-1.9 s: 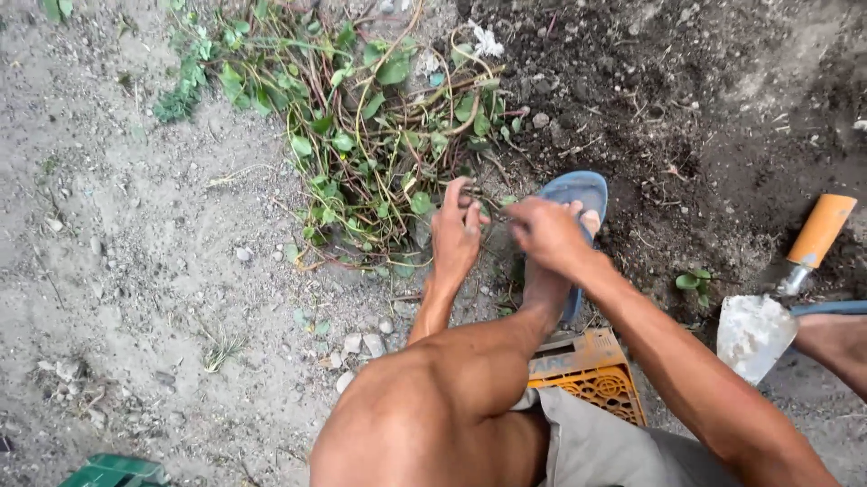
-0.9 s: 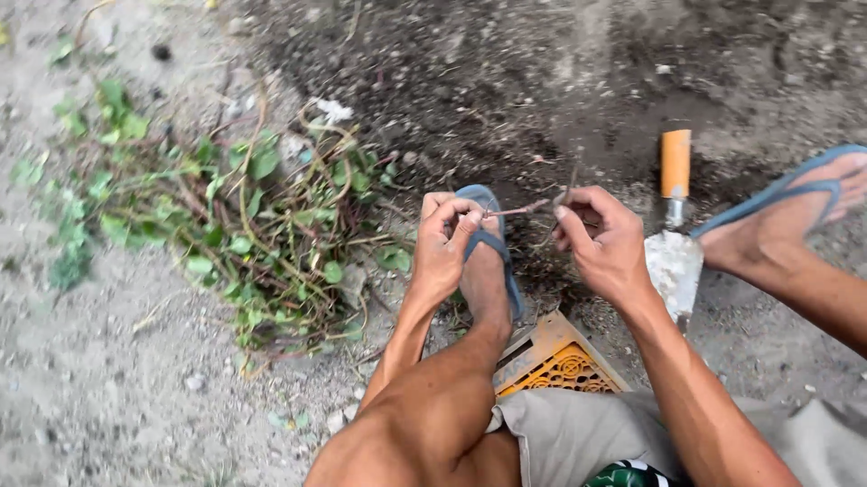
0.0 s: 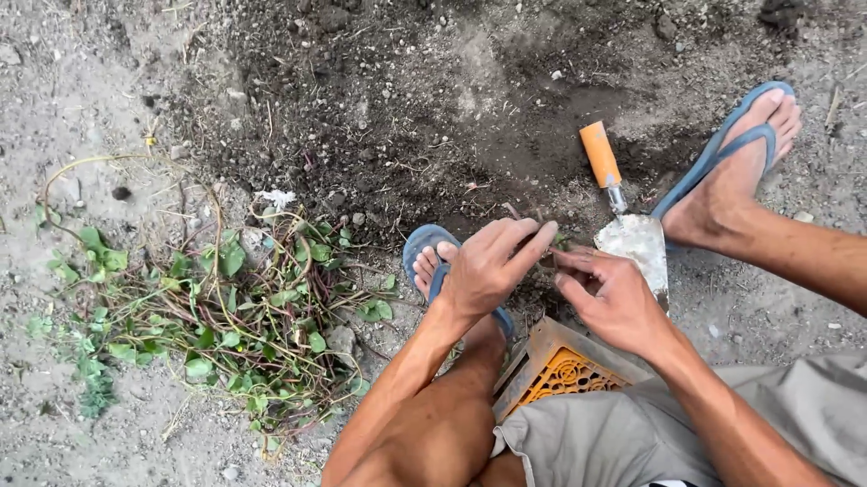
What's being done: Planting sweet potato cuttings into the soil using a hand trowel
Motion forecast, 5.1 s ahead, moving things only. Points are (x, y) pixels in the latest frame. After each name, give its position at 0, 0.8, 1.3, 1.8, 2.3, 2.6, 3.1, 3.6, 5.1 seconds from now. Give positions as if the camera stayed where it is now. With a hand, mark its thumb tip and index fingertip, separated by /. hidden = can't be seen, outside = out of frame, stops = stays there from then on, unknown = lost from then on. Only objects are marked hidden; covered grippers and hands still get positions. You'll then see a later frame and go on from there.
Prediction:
orange-handled metal trowel: (620, 214) (620, 214) (620, 214) (620, 214) (620, 214) (620, 214) (620, 216) (661, 213) (563, 287)
thin reddish sweet potato cutting: (545, 237) (577, 219) (559, 217) (563, 217) (567, 217) (566, 212) (532, 217) (469, 246) (485, 240)
left hand: (535, 237)/(558, 226) (542, 225)/(558, 220) (557, 238)/(564, 218) (558, 243)/(567, 226) (560, 246)/(568, 226) (561, 246)/(569, 238) (531, 242)/(529, 236) (488, 247)/(493, 250) (484, 259)/(482, 252)
right hand: (562, 275)/(551, 261) (569, 224)/(581, 233) (568, 226)/(577, 230) (570, 222)/(576, 225) (567, 223)/(571, 224) (561, 229)/(565, 226) (601, 194)/(614, 175) (641, 187)/(672, 192) (548, 303)/(550, 279)

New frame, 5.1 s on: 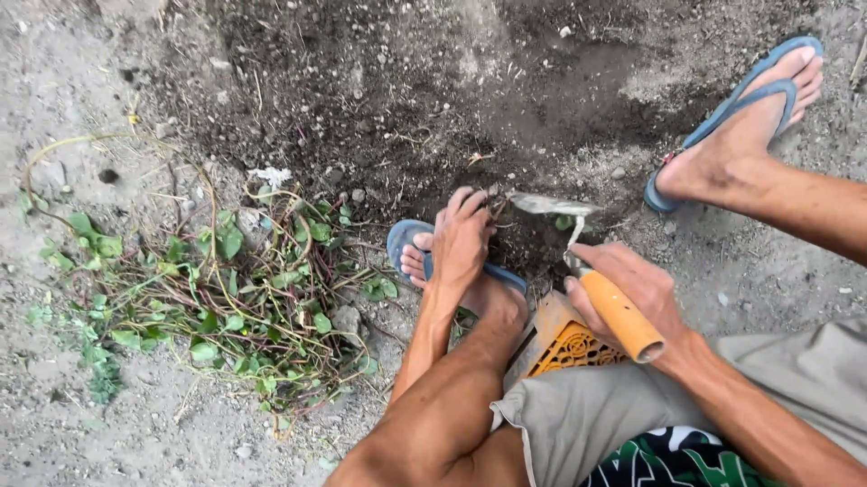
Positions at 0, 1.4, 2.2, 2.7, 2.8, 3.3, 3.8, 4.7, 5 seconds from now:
orange-handled metal trowel: (577, 260) (557, 266) (563, 255) (556, 252) (552, 261) (555, 265) (555, 263) (660, 74) (648, 72)
thin reddish sweet potato cutting: (493, 214) (482, 193) (485, 195) (466, 192) (476, 188) (495, 207) (501, 206) (505, 206) (508, 208)
left hand: (492, 233)/(490, 226) (497, 221)/(493, 219) (497, 226)/(495, 218) (484, 206)/(486, 202) (494, 200)/(490, 204) (497, 206)/(504, 201) (499, 204)/(505, 198) (498, 203)/(508, 193) (498, 211)/(507, 200)
right hand: (566, 277)/(566, 253) (548, 291)/(551, 266) (551, 277)/(552, 254) (547, 276)/(547, 247) (544, 288)/(547, 259) (549, 295)/(551, 270) (550, 292)/(552, 266) (711, 77)/(677, 86) (616, 104)/(594, 115)

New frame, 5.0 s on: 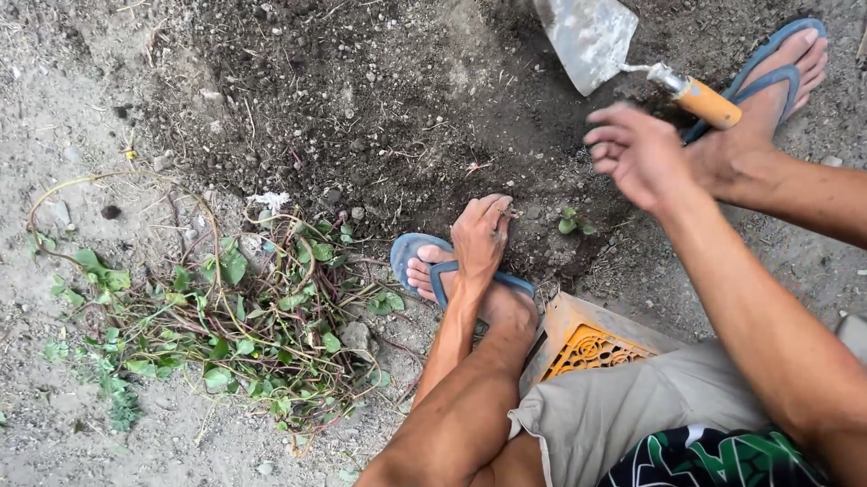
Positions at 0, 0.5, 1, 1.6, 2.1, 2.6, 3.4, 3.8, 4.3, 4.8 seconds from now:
right hand: (611, 104)/(590, 116) (536, 233)/(533, 227) (511, 272)/(513, 250) (521, 275)/(523, 242) (523, 271)/(522, 243) (514, 263)/(521, 202) (513, 270)/(532, 214) (522, 268)/(534, 205) (520, 268)/(532, 202) (515, 266)/(528, 203)

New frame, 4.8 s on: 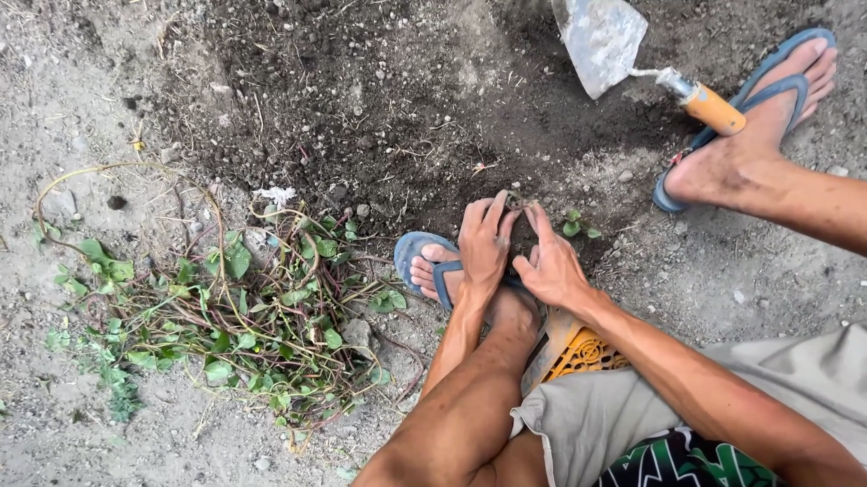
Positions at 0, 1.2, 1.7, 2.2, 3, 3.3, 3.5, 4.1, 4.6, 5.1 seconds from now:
left hand: (513, 213)/(504, 194) (513, 205)/(515, 193) (505, 215)/(505, 197) (492, 221)/(488, 198) (510, 248)/(488, 220) (507, 224)/(497, 199) (494, 218)/(480, 179) (490, 225)/(499, 182) (494, 228)/(499, 187) (507, 224)/(502, 194)
right hand: (521, 268)/(535, 206) (518, 271)/(533, 200) (526, 268)/(541, 200) (521, 246)/(550, 181) (518, 267)/(543, 235) (516, 245)/(542, 211) (520, 245)/(550, 207) (508, 241)/(537, 189) (510, 254)/(529, 190) (518, 250)/(530, 193)

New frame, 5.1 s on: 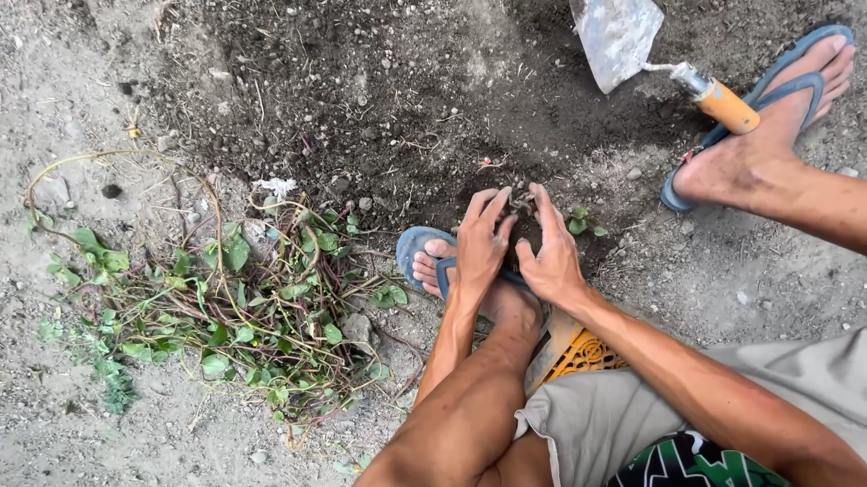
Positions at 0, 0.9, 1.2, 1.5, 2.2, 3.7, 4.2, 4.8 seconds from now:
orange-handled metal trowel: (664, 68) (664, 68) (664, 68) (664, 68) (664, 68) (396, 257) (414, 218) (449, 187)
left hand: (513, 219)/(510, 189) (519, 213)/(515, 193) (514, 213)/(508, 192) (484, 200)/(474, 170) (520, 217)/(511, 193) (381, 323)/(382, 313) (392, 313)/(381, 310) (412, 279)/(431, 266)
right hand: (524, 246)/(539, 188) (519, 251)/(543, 199) (520, 248)/(548, 190) (518, 242)/(547, 191) (591, 194)/(632, 125) (438, 278)/(436, 258) (456, 239)/(459, 227) (500, 209)/(493, 208)

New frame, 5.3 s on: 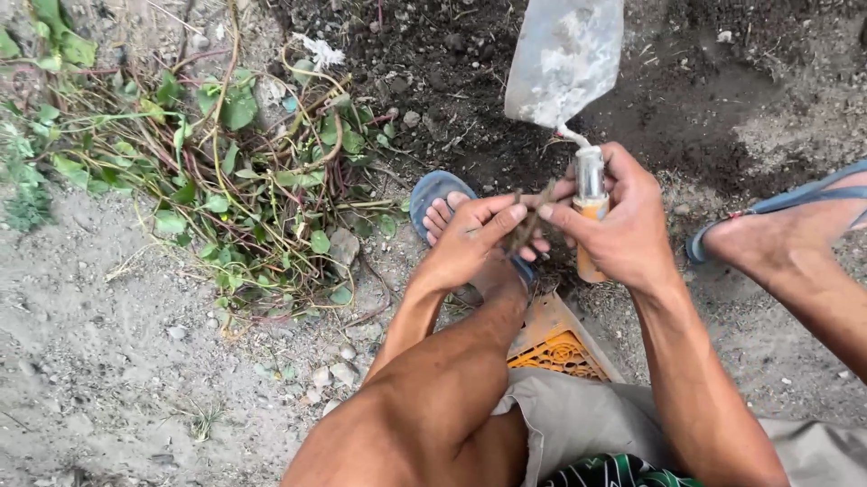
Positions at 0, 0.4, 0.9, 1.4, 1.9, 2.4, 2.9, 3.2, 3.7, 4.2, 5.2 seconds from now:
orange-handled metal trowel: (576, 138) (579, 136) (631, 124) (627, 123) (674, 134) (712, 166) (701, 191) (643, 163) (718, 151) (661, 177) (645, 185)
green-brown sweet potato cutting: (531, 221) (534, 202) (519, 219) (511, 170) (524, 196) (530, 189) (517, 178) (529, 180) (536, 186) (528, 193) (524, 196)
left hand: (521, 211)/(548, 216) (528, 207)/(554, 176) (454, 166)/(470, 152) (549, 185)/(552, 172) (562, 198)/(569, 185) (559, 196)/(563, 188) (536, 184)/(539, 173) (538, 191)/(541, 178) (541, 200)/(549, 169) (510, 206)/(522, 212) (503, 220)/(495, 231)
right hand: (543, 206)/(573, 179) (535, 203)/(572, 179) (576, 193)/(605, 165) (565, 178)/(598, 158) (631, 188)/(647, 171) (703, 252)/(700, 180) (761, 256)/(749, 221) (639, 232)/(666, 182) (764, 156)/(743, 147) (676, 188)/(671, 177) (657, 198)/(656, 185)

